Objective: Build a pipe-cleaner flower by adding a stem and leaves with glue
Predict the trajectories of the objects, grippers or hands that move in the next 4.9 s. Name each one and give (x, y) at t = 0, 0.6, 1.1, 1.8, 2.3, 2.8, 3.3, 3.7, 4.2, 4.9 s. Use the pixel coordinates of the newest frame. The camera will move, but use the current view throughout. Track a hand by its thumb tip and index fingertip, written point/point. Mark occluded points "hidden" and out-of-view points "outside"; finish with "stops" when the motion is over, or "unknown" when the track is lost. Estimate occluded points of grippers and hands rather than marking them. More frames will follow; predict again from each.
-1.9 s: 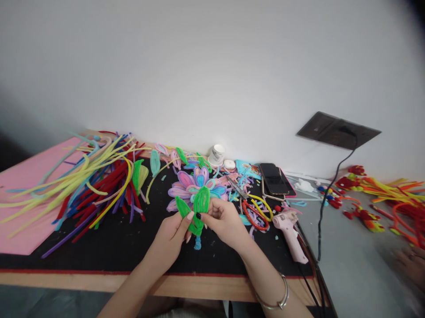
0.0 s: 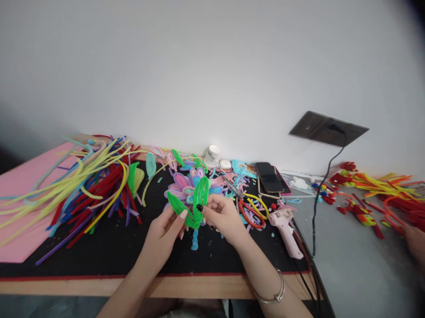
green pipe-cleaner leaf cluster: (191, 204) (181, 204) (170, 199) (167, 198) (170, 200) (165, 198) (168, 180) (172, 170) (167, 182) (164, 202)
pink hot glue gun: (284, 227) (284, 227) (285, 226) (270, 230) (219, 228) (222, 226) (250, 227) (252, 222) (250, 229) (225, 235)
left hand: (187, 212)/(187, 221) (191, 214)/(188, 222) (184, 209)/(178, 214) (176, 212)/(172, 213) (179, 214)/(174, 215) (178, 211)/(174, 213) (180, 192)/(177, 193) (184, 185)/(181, 186) (179, 193)/(177, 197) (179, 214)/(174, 213)
right hand: (197, 208)/(205, 212) (204, 203)/(201, 204) (286, 235)/(290, 227) (262, 238)/(256, 227) (216, 238)/(212, 238) (216, 237)/(211, 232) (235, 230)/(225, 222) (233, 216)/(226, 215) (233, 219)/(226, 217) (213, 235)/(209, 227)

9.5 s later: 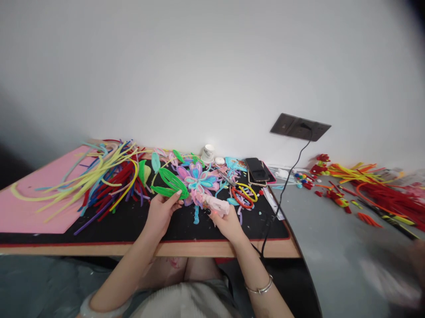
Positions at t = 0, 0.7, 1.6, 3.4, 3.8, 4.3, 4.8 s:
green pipe-cleaner leaf cluster: (171, 185) (171, 185) (168, 186) (170, 186) (183, 189) (204, 195) (205, 194)
pink hot glue gun: (215, 205) (215, 207) (215, 210) (271, 206) (268, 208) stops
left hand: (184, 192)/(178, 194) (184, 193)/(180, 194) (183, 192)/(179, 193) (183, 192)/(180, 195) (194, 198)/(190, 204) (204, 203)/(207, 205) (206, 204)/(206, 192)
right hand: (208, 213)/(203, 203) (209, 211)/(203, 202) (209, 217)/(205, 213) (272, 215)/(273, 212) (254, 197)/(252, 196) (202, 197)/(201, 195) (202, 197)/(203, 198)

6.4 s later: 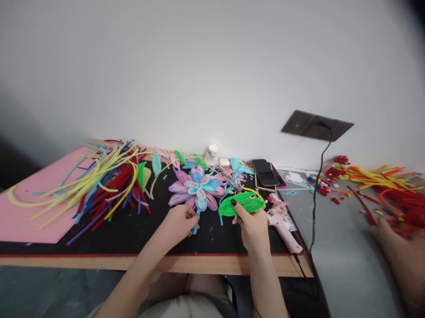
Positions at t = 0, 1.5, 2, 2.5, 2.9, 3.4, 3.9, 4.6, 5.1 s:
green pipe-cleaner leaf cluster: (240, 205) (220, 212) stops
left hand: (197, 218)/(197, 222) (203, 227)/(201, 218) stops
right hand: (234, 202)/(237, 206) (273, 233)/(269, 229) (215, 209)/(216, 210) (213, 210)/(213, 212) (213, 210)/(214, 212) (212, 210)/(214, 212) (212, 210)/(214, 211) (210, 211)/(213, 212) (210, 211)/(212, 216)

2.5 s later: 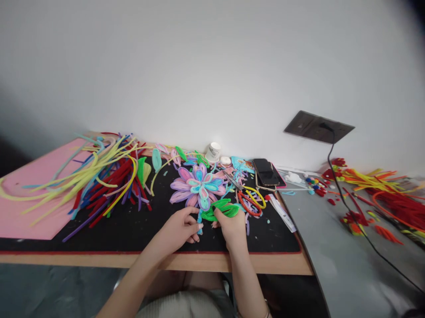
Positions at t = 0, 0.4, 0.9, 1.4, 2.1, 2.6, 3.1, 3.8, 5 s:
left hand: (203, 225)/(202, 215) (204, 226)/(203, 215) (203, 225)/(203, 216) (204, 226)/(203, 219) (204, 226)/(203, 217) (205, 225)/(204, 216) (205, 226)/(205, 218) (204, 226)/(208, 220) (206, 228)/(208, 227)
right hand: (215, 208)/(215, 211) (215, 209)/(216, 210) (215, 208)/(216, 210) (215, 208)/(216, 210) (213, 209)/(215, 210) (212, 210)/(214, 215) (212, 209)/(215, 217) (211, 211)/(215, 221) (223, 210)/(224, 211)

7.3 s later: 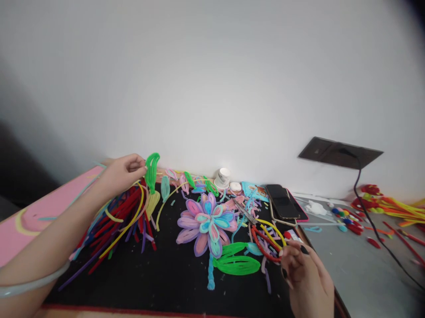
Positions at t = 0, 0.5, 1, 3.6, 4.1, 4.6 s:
single green pipe-cleaner leaf: (151, 170) (163, 171) (164, 166) (145, 170) (148, 170) (150, 170)
light blue pipe-cleaner leaf: (165, 187) (165, 187) (165, 187) hidden (183, 182) (181, 180)
pale yellow pipe-cleaner leaf: (153, 203) (153, 203) (153, 203) (163, 194) (173, 192) (172, 199)
left hand: (148, 170)/(144, 170) (168, 171)/(164, 173) (163, 175)/(165, 177) (153, 181)/(156, 169) (156, 177)/(138, 153) (163, 181)/(164, 176)
right hand: (293, 250)/(291, 243) (294, 251)/(293, 246) (296, 246)/(293, 244) (168, 186)/(168, 184) (188, 173)/(190, 178) (208, 184)/(211, 180)

